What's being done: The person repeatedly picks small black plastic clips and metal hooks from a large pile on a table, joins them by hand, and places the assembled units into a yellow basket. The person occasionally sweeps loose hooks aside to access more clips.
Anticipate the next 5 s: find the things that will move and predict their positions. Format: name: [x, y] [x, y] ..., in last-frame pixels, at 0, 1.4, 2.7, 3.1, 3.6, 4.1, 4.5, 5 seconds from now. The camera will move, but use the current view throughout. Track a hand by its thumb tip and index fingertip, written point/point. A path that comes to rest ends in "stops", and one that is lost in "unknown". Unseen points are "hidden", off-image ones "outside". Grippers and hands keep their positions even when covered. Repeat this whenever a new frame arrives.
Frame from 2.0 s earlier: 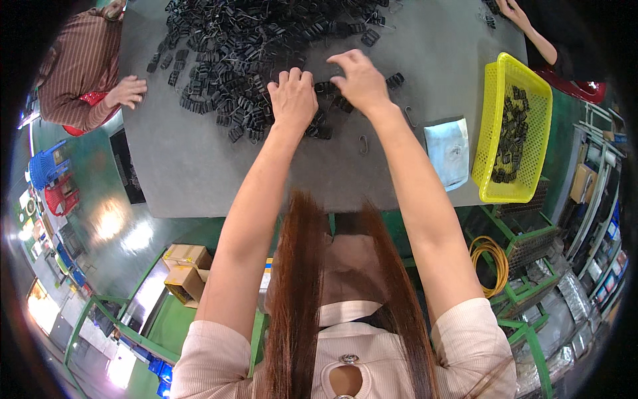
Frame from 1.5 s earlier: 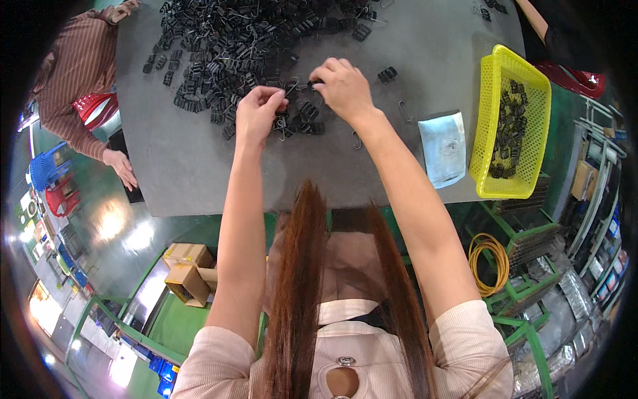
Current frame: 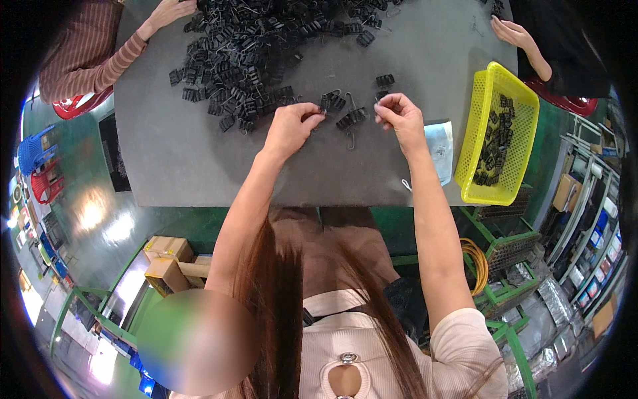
black ribbed plastic clip: [385, 80] [363, 111] [379, 104] [399, 118] hidden hidden hidden hidden
black ribbed plastic clip: hidden hidden [371, 89] [371, 89] [370, 90] [314, 82] hidden hidden
black ribbed plastic clip: hidden hidden hidden hidden hidden hidden [295, 91] [291, 104]
handful of black clips: hidden hidden hidden hidden hidden [322, 103] [327, 106] [333, 109]
handful of black clips: hidden hidden hidden hidden hidden [279, 105] [246, 140] [258, 113]
left hand: [319, 115]/[316, 106] [328, 115]/[318, 109] [324, 124]/[309, 115] [313, 120]/[313, 114] [352, 132]/[341, 125] [284, 115]/[276, 104] [251, 131]/[260, 123] [278, 111]/[278, 99]
right hand: [379, 110]/[382, 104] [362, 113]/[371, 109] [380, 106]/[384, 99] [403, 120]/[401, 108] [366, 91]/[378, 90] [304, 86]/[305, 92] [296, 92]/[298, 78] [307, 98]/[307, 96]

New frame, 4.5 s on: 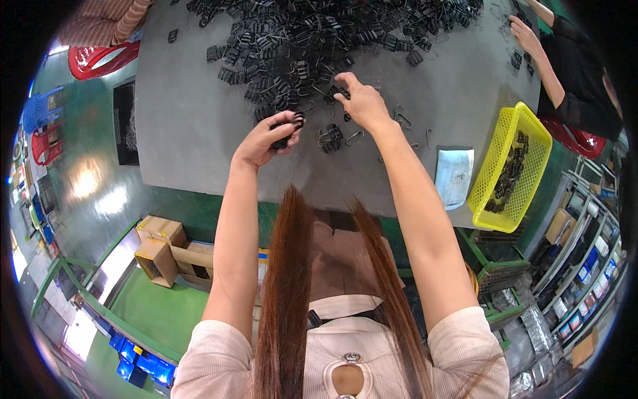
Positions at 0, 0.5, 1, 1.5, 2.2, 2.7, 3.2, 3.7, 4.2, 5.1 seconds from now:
small tangle of black clips: [330, 138] [330, 138] [330, 138] [330, 138] [330, 138] [330, 138] [330, 138] [330, 138] [332, 134] [280, 128]
black ribbed plastic clip: [341, 95] [346, 109] [382, 109] [426, 119] [429, 132] [437, 132] [433, 132] [424, 124] [395, 116] [402, 113]
handful of black clips: [371, 116] [380, 122] [403, 130] [426, 149] [426, 163] [428, 149] [511, 199] hidden hidden hidden
handful of black clips: [284, 135] [301, 110] [348, 112] [387, 125] [401, 121] [477, 154] [523, 181] hidden hidden hidden
left hand: [293, 126]/[300, 120] [322, 112]/[322, 100] [370, 118]/[368, 120] [402, 131]/[400, 125] [408, 119]/[416, 118] [386, 110]/[397, 99] [528, 190]/[517, 164] [359, 134]/[362, 128] [334, 132]/[320, 126] [282, 115]/[293, 115]
right hand: [338, 96]/[341, 82] [356, 106]/[355, 103] [389, 108]/[388, 105] [419, 125]/[415, 125] [422, 138]/[420, 140] [433, 136]/[429, 137] [518, 191]/[518, 188] [421, 128]/[422, 117] [402, 113]/[403, 113] [400, 111]/[403, 100]

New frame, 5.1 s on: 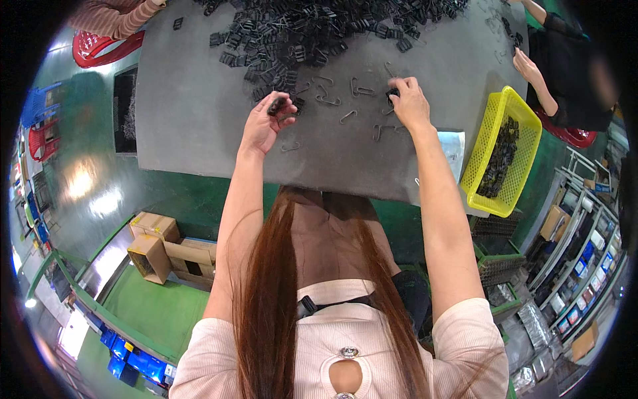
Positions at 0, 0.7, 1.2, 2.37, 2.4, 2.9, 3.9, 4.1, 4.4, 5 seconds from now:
small tangle of black clips: [276, 105] [299, 120] [314, 129] [355, 45] [357, 44] hidden hidden hidden hidden hidden
black ribbed plastic clip: [393, 95] [406, 109] hidden [444, 87] [444, 88] hidden hidden hidden hidden hidden
left hand: [278, 95]/[288, 95] [340, 115]/[327, 104] [316, 137]/[314, 122] [349, 40]/[357, 43] [351, 38]/[359, 42] [392, 58]/[385, 46] [510, 147]/[503, 124] [448, 122]/[452, 98] [293, 135]/[275, 121] [303, 128]/[286, 109]
right hand: [391, 96]/[394, 85] [415, 101]/[405, 100] [401, 48]/[411, 46] [431, 60]/[426, 68] [435, 60]/[429, 68] [409, 56]/[420, 56] [519, 162]/[524, 164] [491, 119]/[503, 113] [384, 73]/[397, 53] [309, 107]/[309, 82]

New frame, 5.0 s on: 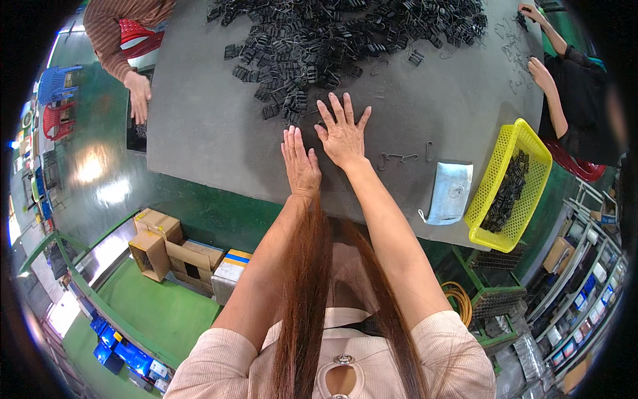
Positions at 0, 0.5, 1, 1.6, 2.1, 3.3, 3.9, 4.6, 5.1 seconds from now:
bunch of metal hooks: [405, 130] [405, 130] [332, 143] [197, 136] hidden hidden hidden hidden hidden
left hand: [311, 150]/[296, 129] [317, 154]/[300, 133] [355, 164]/[347, 130] [217, 139]/[218, 120] [141, 107]/[134, 98] [341, 133]/[341, 117] [332, 128]/[337, 98] [322, 122]/[318, 111] [329, 120]/[330, 112]
right hand: [319, 129]/[321, 104] [400, 144]/[417, 129] [392, 150]/[394, 134] [360, 162]/[358, 151] [284, 114]/[284, 92] [351, 100]/[349, 84] [360, 105]/[364, 102] [395, 111]/[403, 109] [391, 106]/[394, 106]

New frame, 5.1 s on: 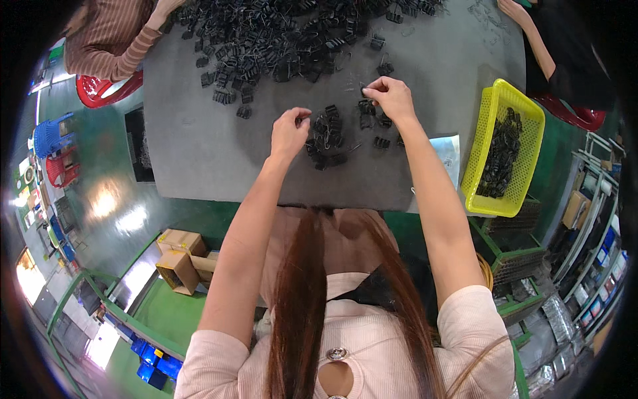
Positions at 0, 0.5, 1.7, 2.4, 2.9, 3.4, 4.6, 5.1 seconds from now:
handful of black clips: hidden hidden hidden [349, 86] [350, 90] [336, 111] [315, 133] [288, 116]
left hand: [308, 121]/[308, 113] [348, 103]/[351, 88] [350, 85]/[347, 87] [350, 64]/[358, 69] [362, 84]/[363, 85] [344, 87]/[349, 95] [331, 121]/[326, 121] [303, 114]/[302, 114]
right hand: [363, 95]/[367, 93] [386, 117]/[392, 113] [376, 68]/[387, 63] [370, 75]/[370, 76] [363, 96]/[374, 89] [384, 71]/[396, 66] [382, 103]/[386, 105] [381, 144]/[388, 137]

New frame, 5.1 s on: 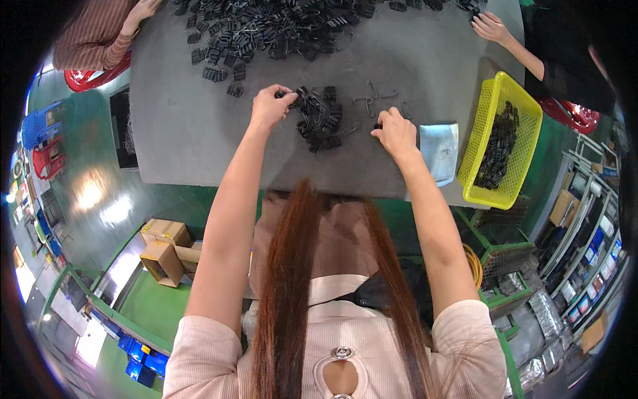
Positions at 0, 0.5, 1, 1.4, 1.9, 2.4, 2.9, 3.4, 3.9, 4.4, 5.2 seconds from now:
handful of black clips: [281, 96] [267, 93] [252, 107] [251, 122] [224, 117] [200, 114] [203, 125] [204, 124] [233, 86] [250, 113] [500, 129]
handful of black clips: hidden hidden [357, 95] [343, 105] [309, 98] [275, 92] [279, 89] [305, 87] [334, 98] [423, 116] [511, 154]
left hand: [298, 94]/[296, 95] [282, 91]/[284, 87] [260, 105]/[264, 100] [251, 113]/[256, 108] [247, 91]/[236, 93] [197, 92]/[201, 92] [211, 115]/[214, 119] [205, 104]/[208, 104] [243, 85]/[236, 86] [267, 89]/[267, 100] [505, 134]/[492, 125]
right hand: [377, 129]/[384, 123] [341, 99]/[344, 92] [360, 93]/[361, 91] [325, 91]/[326, 93] [285, 103]/[285, 93] [258, 78]/[259, 83] [275, 91]/[280, 80] [292, 93]/[296, 88] [323, 87]/[320, 82] [410, 108]/[413, 115] [505, 147]/[510, 148]

